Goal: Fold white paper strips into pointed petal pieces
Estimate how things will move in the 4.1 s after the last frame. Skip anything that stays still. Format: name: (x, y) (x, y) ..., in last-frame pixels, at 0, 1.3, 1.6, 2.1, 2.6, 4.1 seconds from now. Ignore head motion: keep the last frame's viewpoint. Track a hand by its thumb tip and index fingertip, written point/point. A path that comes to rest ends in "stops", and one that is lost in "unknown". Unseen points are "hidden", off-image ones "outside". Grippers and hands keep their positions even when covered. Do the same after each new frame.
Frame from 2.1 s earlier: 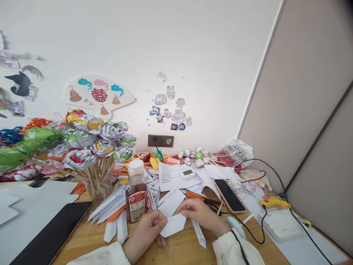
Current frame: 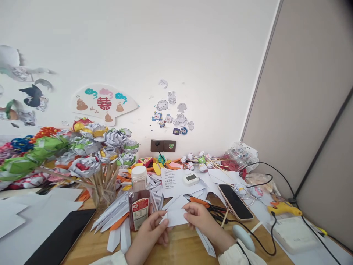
folded white paper petal: (175, 217) (174, 221) (172, 222) (174, 225) stops
left hand: (171, 220)/(169, 217) (168, 218)/(173, 211) (166, 215)/(173, 214) (172, 221)/(170, 223) (174, 225)/(172, 226) (173, 225)/(173, 222)
right hand: (183, 215)/(182, 211) (182, 216)/(178, 215) (182, 217)/(177, 217) (182, 220)/(177, 222) (179, 222)/(176, 226) (181, 222)/(178, 227)

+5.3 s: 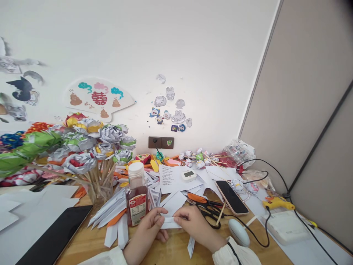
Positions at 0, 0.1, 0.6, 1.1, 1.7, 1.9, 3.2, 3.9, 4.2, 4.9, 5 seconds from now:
folded white paper petal: (170, 222) (170, 222) (170, 222) (169, 221) (169, 219) (169, 218) (173, 215) (173, 215) (175, 218) (172, 220) (172, 220)
black smartphone: (58, 235) (58, 235) (58, 235) (58, 235) (58, 235) (58, 235) (58, 235) (58, 235) (58, 235) (47, 247) (52, 244)
left hand: (168, 216)/(167, 215) (170, 216)/(168, 215) (170, 218)/(168, 223) (169, 217)/(168, 221) (167, 216)/(168, 215) (168, 218)/(167, 217) (168, 214)/(166, 224) (169, 217)/(167, 227) (171, 220)/(169, 233) (64, 231)/(61, 231) (66, 239)/(65, 233)
right hand: (176, 219)/(173, 224) (175, 220)/(173, 224) (176, 218)/(172, 223) (178, 218)/(171, 217) (176, 218)/(170, 215) (175, 221)/(171, 218) (179, 216)/(176, 210) (180, 210)/(175, 207) (181, 208)/(176, 203) (179, 208)/(175, 206) (179, 208)/(175, 207)

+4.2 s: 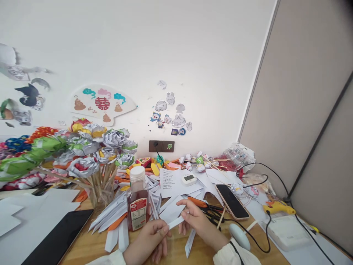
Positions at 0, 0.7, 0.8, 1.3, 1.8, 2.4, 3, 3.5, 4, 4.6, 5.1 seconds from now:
folded white paper petal: (175, 222) (172, 224) (172, 224) (171, 226) (172, 225) (171, 227) (170, 230) stops
black smartphone: (61, 237) (48, 252) (52, 249) (55, 247) (39, 261) (37, 264) stops
left hand: (171, 224)/(169, 237) (66, 235)/(62, 236) (67, 243)/(65, 237) (69, 243)/(70, 238) (34, 263)/(51, 232) (80, 232)/(96, 227) (163, 235)/(162, 234) (162, 240)/(160, 238) (160, 238)/(159, 238) (160, 238)/(162, 236) (163, 231)/(158, 254)
right hand: (181, 212)/(176, 207) (179, 213)/(175, 210) (179, 213)/(175, 211) (178, 214)/(176, 212) (178, 214)/(175, 213) (177, 215)/(174, 214) (172, 221)/(170, 213) (173, 220)/(181, 234) (173, 220)/(181, 233) (170, 228)/(177, 236) (173, 222)/(181, 235)

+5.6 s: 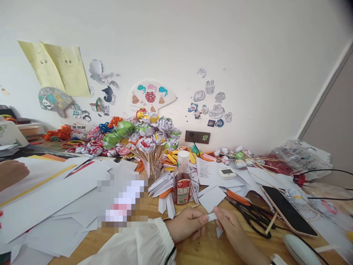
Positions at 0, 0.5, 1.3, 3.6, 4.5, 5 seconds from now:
folded white paper petal: (212, 216) (213, 214) (214, 214) (224, 191) hidden hidden
left hand: (209, 214)/(203, 237) (205, 210)/(201, 236) (205, 210)/(203, 242) (210, 215)/(205, 225) (209, 215)/(203, 221) (210, 216)/(204, 221)
right hand: (214, 207)/(222, 226) (215, 207)/(223, 226) (225, 201)/(224, 220) (225, 185)/(218, 196) (208, 173)/(211, 154) (222, 220)/(220, 216)

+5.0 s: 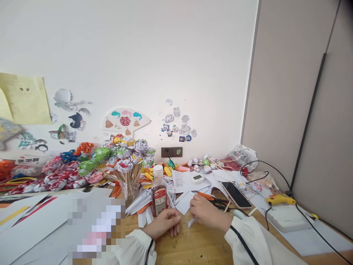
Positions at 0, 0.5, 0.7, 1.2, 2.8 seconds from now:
folded white paper petal: (192, 221) (177, 210) (180, 210) (180, 209) (183, 210)
left hand: (182, 215)/(179, 223) (182, 211)/(180, 217) (182, 214)/(181, 219) (180, 209)/(180, 216) (182, 213)/(178, 221)
right hand: (194, 218)/(192, 216) (181, 215)/(181, 216) (185, 213)/(184, 213) (187, 215)/(180, 213) (187, 211)/(185, 208)

